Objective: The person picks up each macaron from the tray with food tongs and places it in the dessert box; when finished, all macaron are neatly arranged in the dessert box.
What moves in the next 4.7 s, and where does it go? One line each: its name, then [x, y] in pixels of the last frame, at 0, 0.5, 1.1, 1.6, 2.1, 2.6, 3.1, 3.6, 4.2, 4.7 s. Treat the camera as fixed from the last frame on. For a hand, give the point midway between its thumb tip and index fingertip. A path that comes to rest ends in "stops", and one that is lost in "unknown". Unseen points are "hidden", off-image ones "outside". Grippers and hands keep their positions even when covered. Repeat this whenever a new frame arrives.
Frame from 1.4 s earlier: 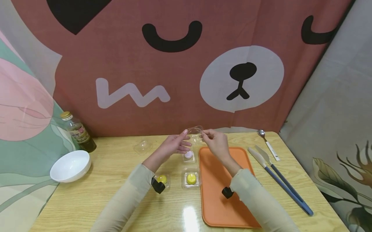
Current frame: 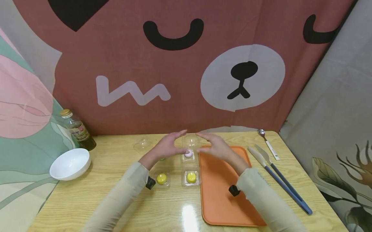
clear plastic dessert box lid: [191, 142] [189, 152] stops
left hand: [190, 141] [188, 150] [187, 153] [186, 154] [186, 154] [186, 154] [186, 153] [162, 135] [142, 141] [143, 141]
right hand: [197, 143] [195, 150] [193, 153] [193, 153] [193, 154] [193, 154] [193, 154] [181, 150] [166, 154] [165, 153]

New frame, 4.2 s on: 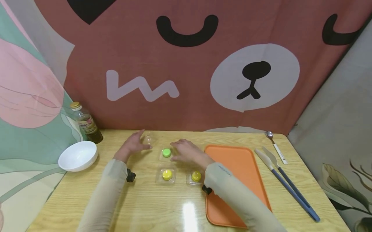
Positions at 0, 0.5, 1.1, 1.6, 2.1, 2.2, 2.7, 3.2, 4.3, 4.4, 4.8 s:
clear plastic dessert box lid: [148, 140] [148, 140] [149, 138] [168, 133] [175, 138] [175, 137] [177, 132] [174, 136] [167, 147] [166, 148] [166, 151]
left hand: [149, 137] [149, 137] [150, 135] [167, 134] [175, 138] [176, 137] [173, 129] [173, 133] [165, 145] [165, 145] [163, 148]
right hand: [172, 151] [171, 151] [173, 149] [179, 133] [180, 136] [181, 135] [181, 128] [179, 130] [171, 146] stops

